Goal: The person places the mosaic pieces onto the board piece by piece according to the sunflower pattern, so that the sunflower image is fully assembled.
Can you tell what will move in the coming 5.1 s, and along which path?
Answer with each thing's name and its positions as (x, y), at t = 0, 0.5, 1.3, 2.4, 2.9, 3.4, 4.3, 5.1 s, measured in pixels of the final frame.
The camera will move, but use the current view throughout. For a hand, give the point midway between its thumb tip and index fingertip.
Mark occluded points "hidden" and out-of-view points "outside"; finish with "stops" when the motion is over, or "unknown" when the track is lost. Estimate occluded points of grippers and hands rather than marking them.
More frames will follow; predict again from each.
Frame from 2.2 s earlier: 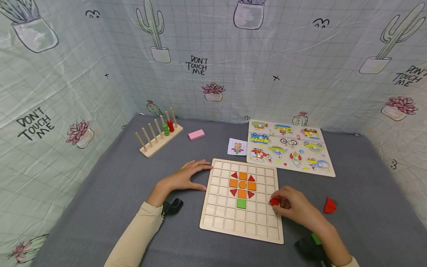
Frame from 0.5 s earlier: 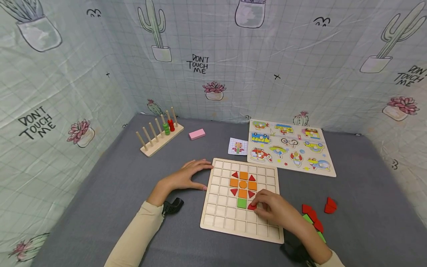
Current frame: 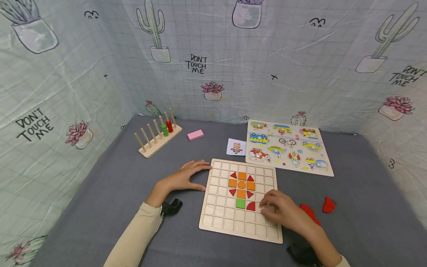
red quarter-circle tile: (304, 208) (303, 207) (302, 206) (286, 203) (271, 207) (263, 207) stops
right hand: (260, 212) (283, 207) (295, 207) (280, 207) (264, 210) (258, 210) (256, 210) (285, 207)

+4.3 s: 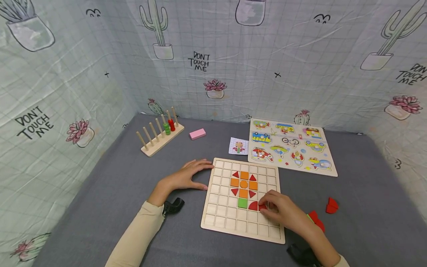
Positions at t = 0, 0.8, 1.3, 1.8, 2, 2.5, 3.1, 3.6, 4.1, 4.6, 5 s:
red quarter-circle tile: (314, 215) (314, 215) (314, 215) (310, 213) (306, 210) (303, 207) (297, 204) (277, 201) (258, 205) (242, 206) (238, 203)
right hand: (258, 210) (288, 207) (309, 214) (307, 216) (303, 212) (297, 209) (290, 205) (271, 203) (251, 206) (236, 209) (234, 206)

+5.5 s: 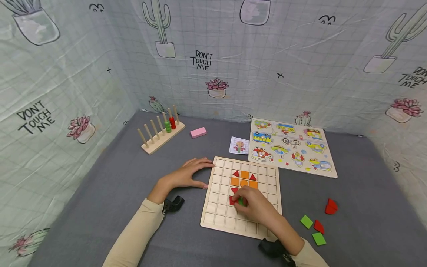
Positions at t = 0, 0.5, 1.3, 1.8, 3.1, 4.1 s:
red quarter-circle tile: (332, 203) (332, 203) (332, 203) (332, 203) (324, 201) (295, 196)
red quarter-circle tile: (330, 210) (330, 210) (330, 210) hidden (333, 204) (304, 198)
right hand: (232, 204) (232, 206) (266, 203) (294, 202) (319, 203) (291, 199)

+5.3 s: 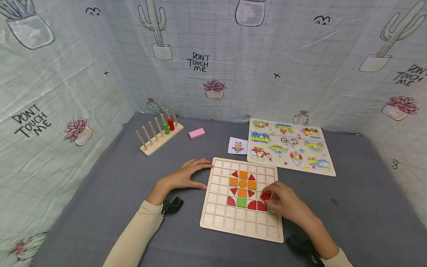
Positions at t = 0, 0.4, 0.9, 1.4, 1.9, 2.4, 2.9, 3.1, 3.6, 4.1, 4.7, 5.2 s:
red quarter-circle tile: (266, 197) (251, 197) (235, 201) (225, 201) stops
right hand: (263, 199) (248, 200) (233, 205) (223, 204) (220, 204) (220, 202) (224, 204) (231, 203) (256, 202) (272, 208) (297, 217) (300, 222)

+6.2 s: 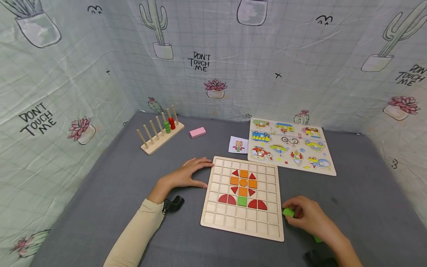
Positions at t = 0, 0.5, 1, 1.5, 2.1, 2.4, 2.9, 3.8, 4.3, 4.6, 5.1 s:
green square tile: (288, 212) (274, 214) (259, 216) (244, 215) (242, 211) stops
right hand: (283, 214) (268, 217) (253, 220) (240, 219) (239, 217) (242, 217) (253, 215) (286, 206) (294, 207) (293, 207) (289, 207)

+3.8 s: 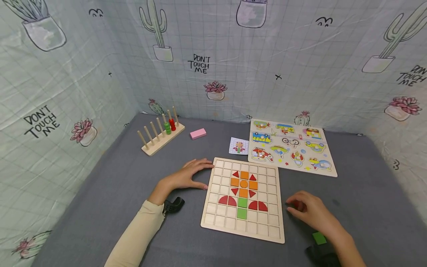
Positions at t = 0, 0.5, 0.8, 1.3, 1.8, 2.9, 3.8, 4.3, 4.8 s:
red quarter-circle tile: (297, 204) (297, 205) (295, 205) (294, 206) (293, 207) (272, 207) (254, 215) stops
right hand: (286, 207) (295, 208) (293, 208) (289, 208) (288, 209) (265, 211) (249, 219) (248, 218) (260, 215)

